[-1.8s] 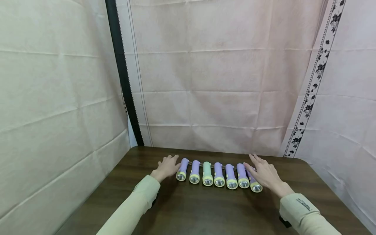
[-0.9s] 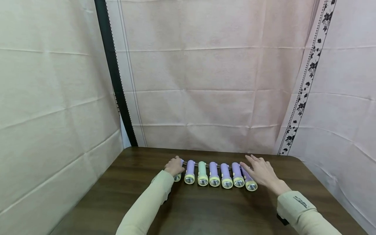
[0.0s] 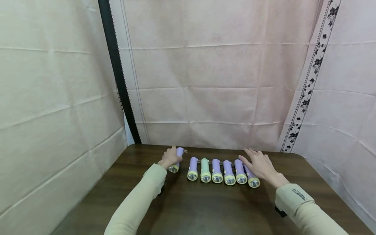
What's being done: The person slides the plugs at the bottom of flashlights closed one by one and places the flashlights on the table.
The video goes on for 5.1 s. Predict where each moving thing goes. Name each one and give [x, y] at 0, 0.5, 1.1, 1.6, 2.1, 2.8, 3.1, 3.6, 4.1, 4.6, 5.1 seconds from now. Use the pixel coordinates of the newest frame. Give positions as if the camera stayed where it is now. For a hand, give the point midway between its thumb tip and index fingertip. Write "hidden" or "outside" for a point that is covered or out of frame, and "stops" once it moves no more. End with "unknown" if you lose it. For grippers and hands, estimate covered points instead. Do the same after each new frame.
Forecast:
purple flashlight: [177, 161] [182, 156] [187, 156] [194, 157] [199, 157] [202, 157] [203, 156] [204, 157] [204, 159] [189, 158] [177, 168]
left hand: [177, 156] [183, 154] [189, 154] [195, 154] [200, 155] [204, 155] [205, 155] [207, 156] [207, 158] [191, 154] [178, 162]
right hand: [241, 152] [237, 150] [232, 153] [226, 155] [221, 155] [216, 156] [217, 156] [217, 155] [215, 155] [217, 155] [224, 161]

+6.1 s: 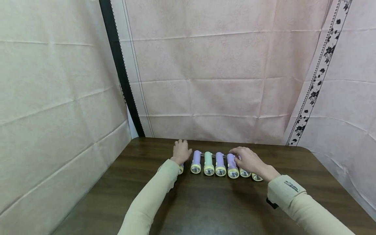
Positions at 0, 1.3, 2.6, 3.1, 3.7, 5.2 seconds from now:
purple flashlight: [196, 162] [200, 150] [206, 152] [204, 153] [206, 157] [191, 164]
left hand: [188, 149] [202, 146] [210, 150] [209, 151] [210, 154] [195, 158]
right hand: [231, 155] [232, 148] [218, 151] [216, 150] [217, 151] [225, 156]

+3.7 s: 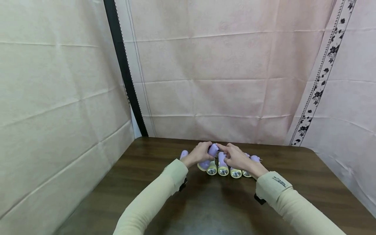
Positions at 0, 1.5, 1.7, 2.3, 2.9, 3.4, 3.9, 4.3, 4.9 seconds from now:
purple flashlight: [209, 157] [194, 163] [194, 164] [193, 161] stops
mint green flashlight: [211, 165] [211, 165] [211, 165] [211, 165] [210, 158] [214, 152] [214, 155] [216, 157] [217, 157]
left hand: [213, 154] [197, 158] [197, 159] [210, 155] [212, 155] [217, 148] [218, 150] [220, 153] [222, 152]
right hand: [220, 151] [228, 156] [228, 156] [233, 155] [238, 155] [240, 149] [233, 152] stops

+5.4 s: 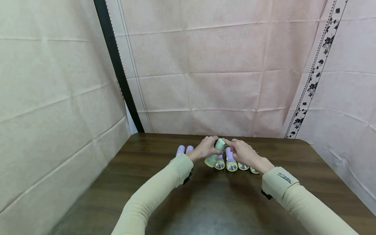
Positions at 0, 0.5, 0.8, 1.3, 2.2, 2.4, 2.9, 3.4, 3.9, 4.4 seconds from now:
mint green flashlight: [215, 153] [214, 150] [205, 148] [199, 156] stops
purple flashlight: [220, 159] [220, 159] [220, 159] [220, 159] [220, 159] [220, 159] [220, 159] [218, 154] [224, 145] [223, 148]
left hand: [220, 148] [219, 145] [212, 139] [205, 146] [203, 152] [203, 151] [219, 153] [219, 150] [227, 142] [225, 146]
right hand: [228, 144] [226, 143] [225, 144] [228, 145] [230, 146] [231, 147] [236, 147] [241, 148] [242, 143] [238, 147]

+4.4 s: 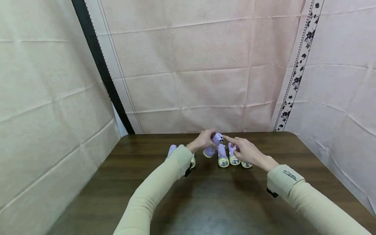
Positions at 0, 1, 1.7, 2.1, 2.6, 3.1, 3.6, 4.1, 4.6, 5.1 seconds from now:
purple flashlight: [213, 145] [216, 151] [203, 152] [201, 156] stops
purple flashlight: [223, 155] [223, 155] [223, 155] [223, 155] [223, 155] [223, 155] [223, 155] [219, 150] [222, 146] [222, 144]
left hand: [216, 143] [220, 147] [209, 141] [206, 145] [204, 149] [207, 147] [223, 148] [221, 143] [224, 143] [224, 141]

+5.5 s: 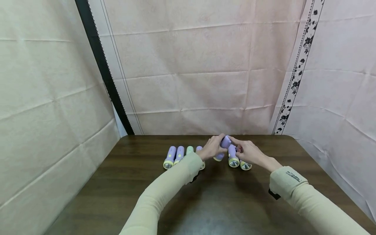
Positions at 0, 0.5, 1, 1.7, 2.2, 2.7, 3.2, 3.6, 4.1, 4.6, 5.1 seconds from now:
purple flashlight: [223, 148] [217, 147] [212, 156] stops
purple flashlight: [233, 156] [233, 156] [233, 156] [233, 156] [233, 156] [230, 156] [228, 145] stops
left hand: [226, 144] [220, 140] [215, 147] [214, 152] [224, 148] [230, 150] [228, 143] [229, 144] [230, 145] [231, 146] [231, 142]
right hand: [232, 144] [233, 140] [233, 145] [235, 146] [239, 146] [242, 149] [243, 146] [242, 146] [240, 146] [238, 144] [239, 142]

